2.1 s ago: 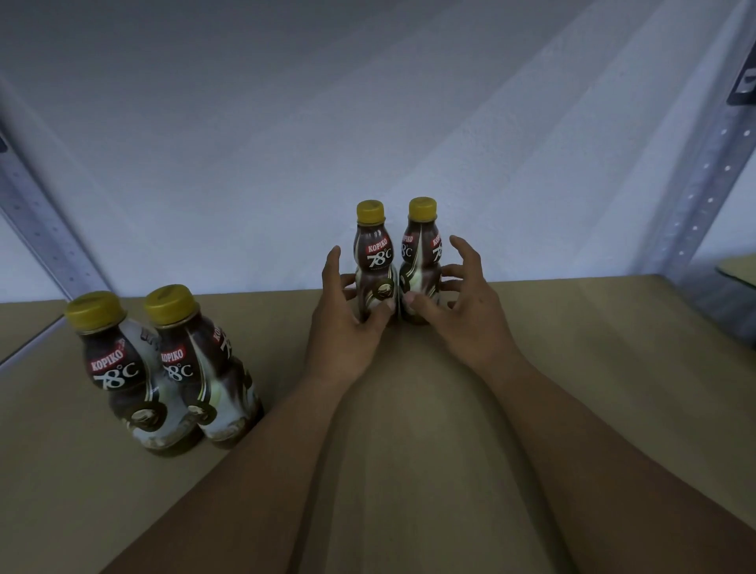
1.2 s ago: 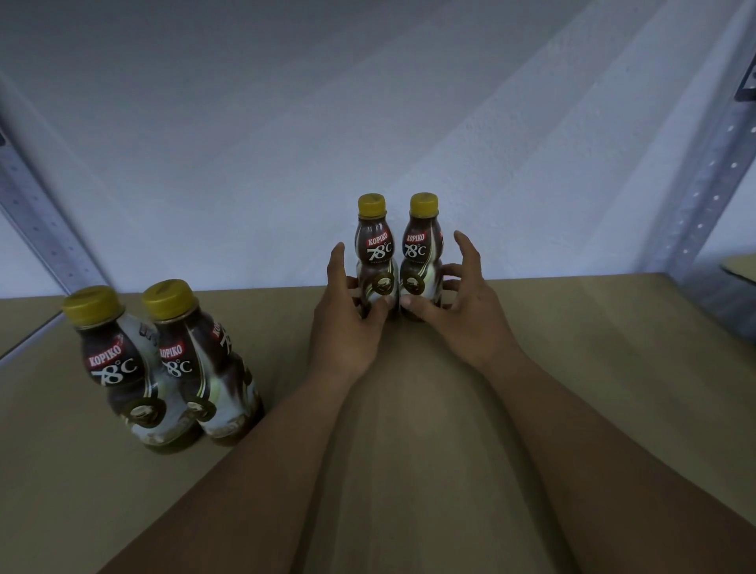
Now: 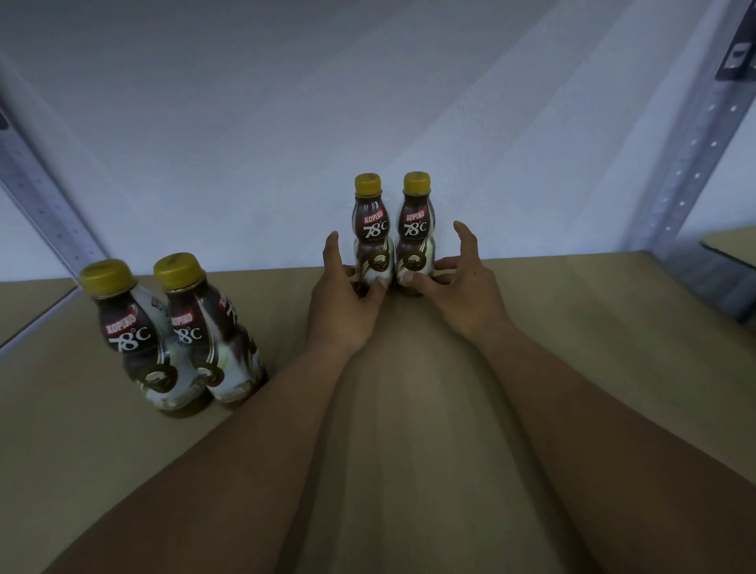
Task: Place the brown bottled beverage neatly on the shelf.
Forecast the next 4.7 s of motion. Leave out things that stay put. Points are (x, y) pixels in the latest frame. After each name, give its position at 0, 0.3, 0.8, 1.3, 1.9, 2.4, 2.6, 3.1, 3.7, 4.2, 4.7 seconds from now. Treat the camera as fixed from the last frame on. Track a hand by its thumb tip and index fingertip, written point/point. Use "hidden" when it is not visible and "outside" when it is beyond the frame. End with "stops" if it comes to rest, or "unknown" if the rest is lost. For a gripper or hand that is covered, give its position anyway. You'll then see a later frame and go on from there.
brown Kopiko bottle with yellow cap: hidden hidden outside outside outside outside outside outside (556, 306) (524, 228) (515, 229)
brown Kopiko bottle with yellow cap: hidden hidden outside outside outside outside outside outside (680, 314) (587, 226) (562, 229)
left hand: (384, 277)/(332, 230) (378, 310)/(348, 274) (389, 474)/(376, 448) outside outside outside outside outside (597, 268)/(576, 188) (549, 205)/(536, 158) (544, 210)/(525, 166)
right hand: (405, 272)/(458, 221) (419, 317)/(444, 277) (429, 476)/(442, 439) outside outside outside outside outside (657, 285)/(710, 198) (581, 212)/(606, 156) (560, 212)/(580, 160)

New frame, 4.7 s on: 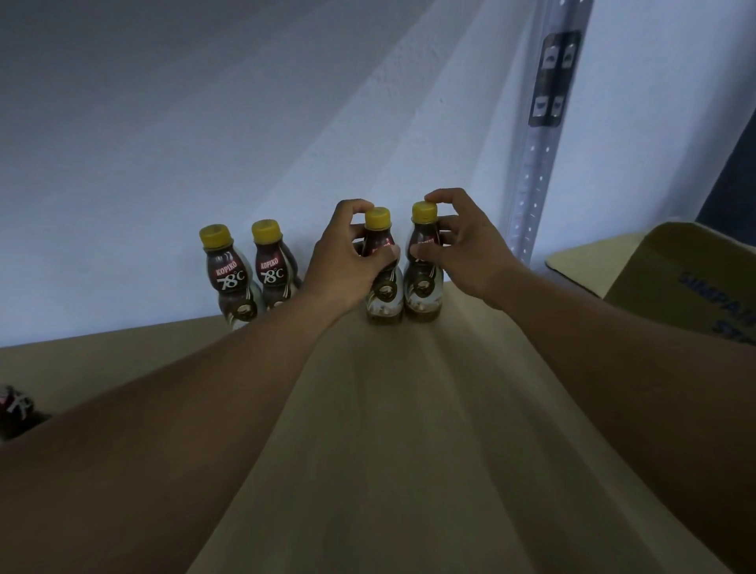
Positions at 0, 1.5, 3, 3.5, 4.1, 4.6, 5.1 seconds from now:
brown Kopiko bottle with yellow cap: (382, 266) (380, 268) (377, 249) stops
brown Kopiko bottle with yellow cap: (424, 263) (419, 261) (419, 241) stops
left hand: (397, 249)/(376, 209) (385, 250)/(381, 200) (348, 482)/(340, 441) outside outside outside outside
right hand: (415, 249)/(425, 200) (421, 243)/(412, 201) (386, 461)/(387, 423) outside outside outside outside

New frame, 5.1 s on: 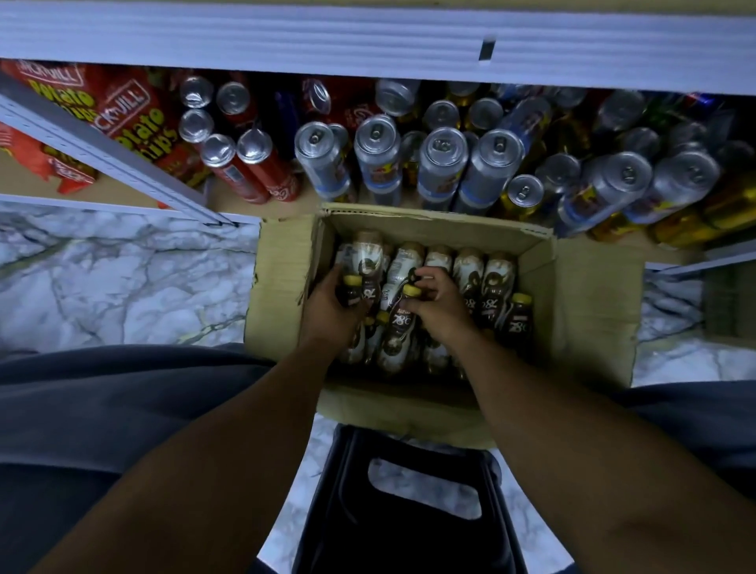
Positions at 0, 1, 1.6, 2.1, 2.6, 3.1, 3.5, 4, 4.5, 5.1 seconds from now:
brown Kopiko bottle with yellow cap: (352, 320) (462, 299) hidden hidden outside outside outside outside outside outside
brown Kopiko bottle with yellow cap: (400, 330) (515, 284) hidden hidden outside outside outside outside outside outside
left hand: (374, 299)/(345, 264) (493, 239)/(497, 145) unknown
right hand: (401, 303)/(412, 273) (505, 259)/(549, 163) unknown

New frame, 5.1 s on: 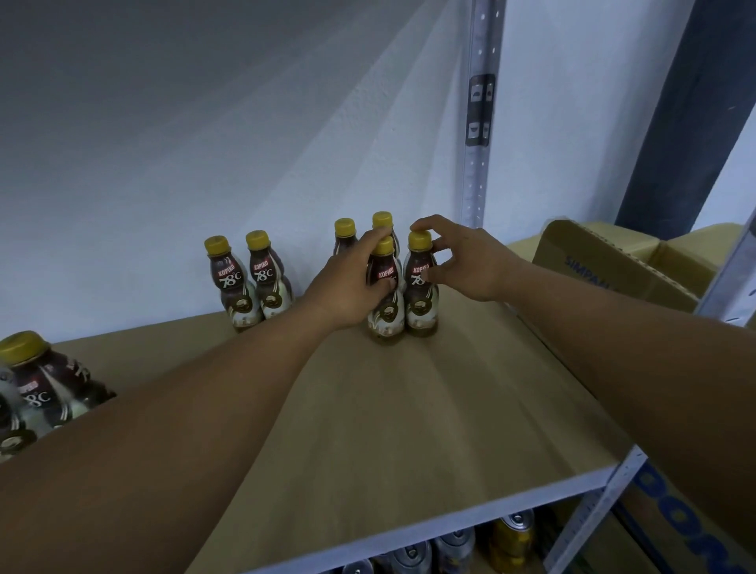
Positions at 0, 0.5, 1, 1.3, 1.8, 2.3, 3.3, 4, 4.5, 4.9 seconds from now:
left hand: (391, 279)/(390, 224) (386, 280)/(381, 226) (393, 279)/(379, 229) (395, 279)/(379, 230) (392, 283)/(374, 230) (374, 341)/(348, 294) outside outside outside outside
right hand: (420, 272)/(412, 230) (419, 270)/(413, 229) (420, 269)/(412, 226) (423, 268)/(412, 224) (422, 268)/(413, 222) (422, 334)/(439, 276) outside outside outside outside

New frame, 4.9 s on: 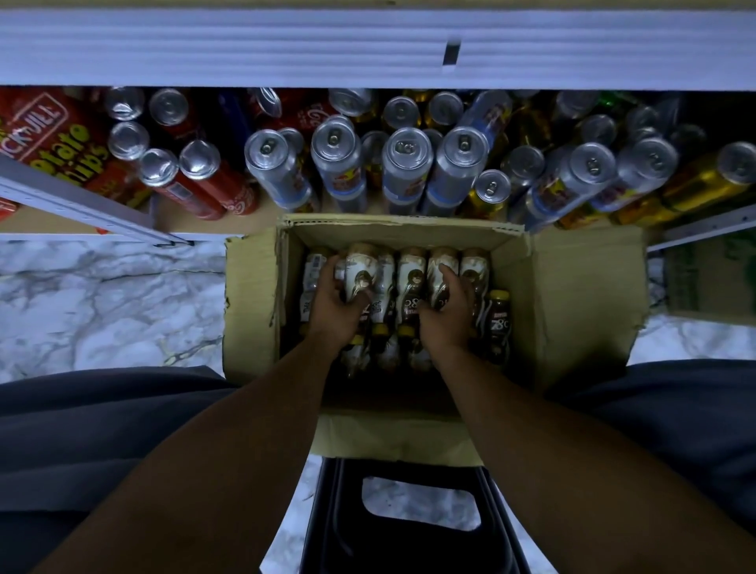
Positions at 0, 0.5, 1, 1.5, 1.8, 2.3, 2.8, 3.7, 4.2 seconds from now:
brown Kopiko bottle with yellow cap: (360, 288) (361, 283) (358, 278) (351, 258) (358, 249) (438, 282) hidden hidden hidden
brown Kopiko bottle with yellow cap: (441, 283) (436, 285) (428, 255) (429, 260) (442, 242) (496, 181) outside outside outside
left hand: (367, 291)/(335, 257) (369, 274)/(330, 256) (371, 291)/(344, 262) (364, 264)/(323, 243) (371, 249)/(328, 230) (449, 237)/(389, 103) unknown
right hand: (423, 304)/(438, 267) (398, 301)/(423, 273) (416, 264)/(425, 236) (419, 270)/(427, 243) (437, 245)/(457, 215) (577, 218)/(678, 95) unknown

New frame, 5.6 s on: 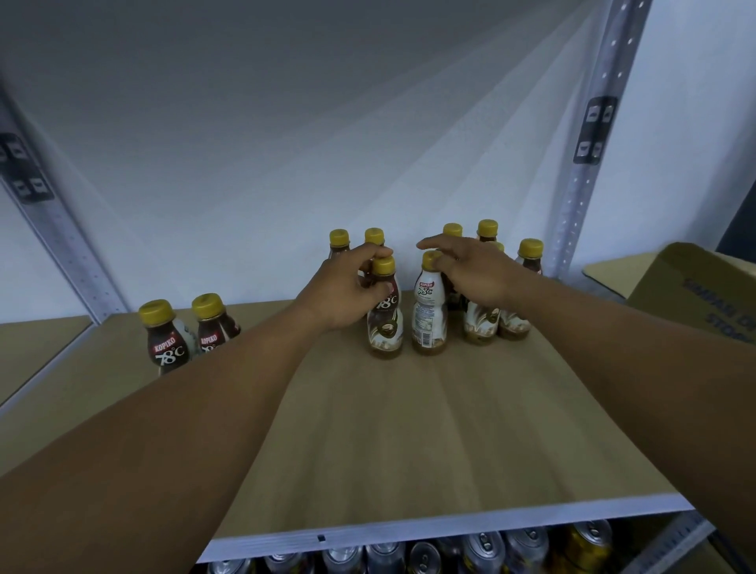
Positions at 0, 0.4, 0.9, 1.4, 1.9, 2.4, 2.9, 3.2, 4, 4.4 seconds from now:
left hand: (388, 284)/(390, 250) (387, 288)/(391, 249) (387, 288)/(391, 250) (390, 288)/(391, 251) (393, 289)/(393, 251) (392, 290)/(392, 250) (389, 289)/(392, 248) (390, 289)/(393, 247) (376, 357)/(350, 310) (347, 475)/(338, 462)
right hand: (432, 253)/(417, 242) (431, 255)/(421, 248) (429, 256)/(429, 233) (423, 285)/(423, 248) (426, 289)/(425, 246) (426, 289)/(423, 247) (426, 290)/(420, 245) (427, 290)/(419, 244) (433, 332)/(455, 267) (410, 473)/(422, 459)

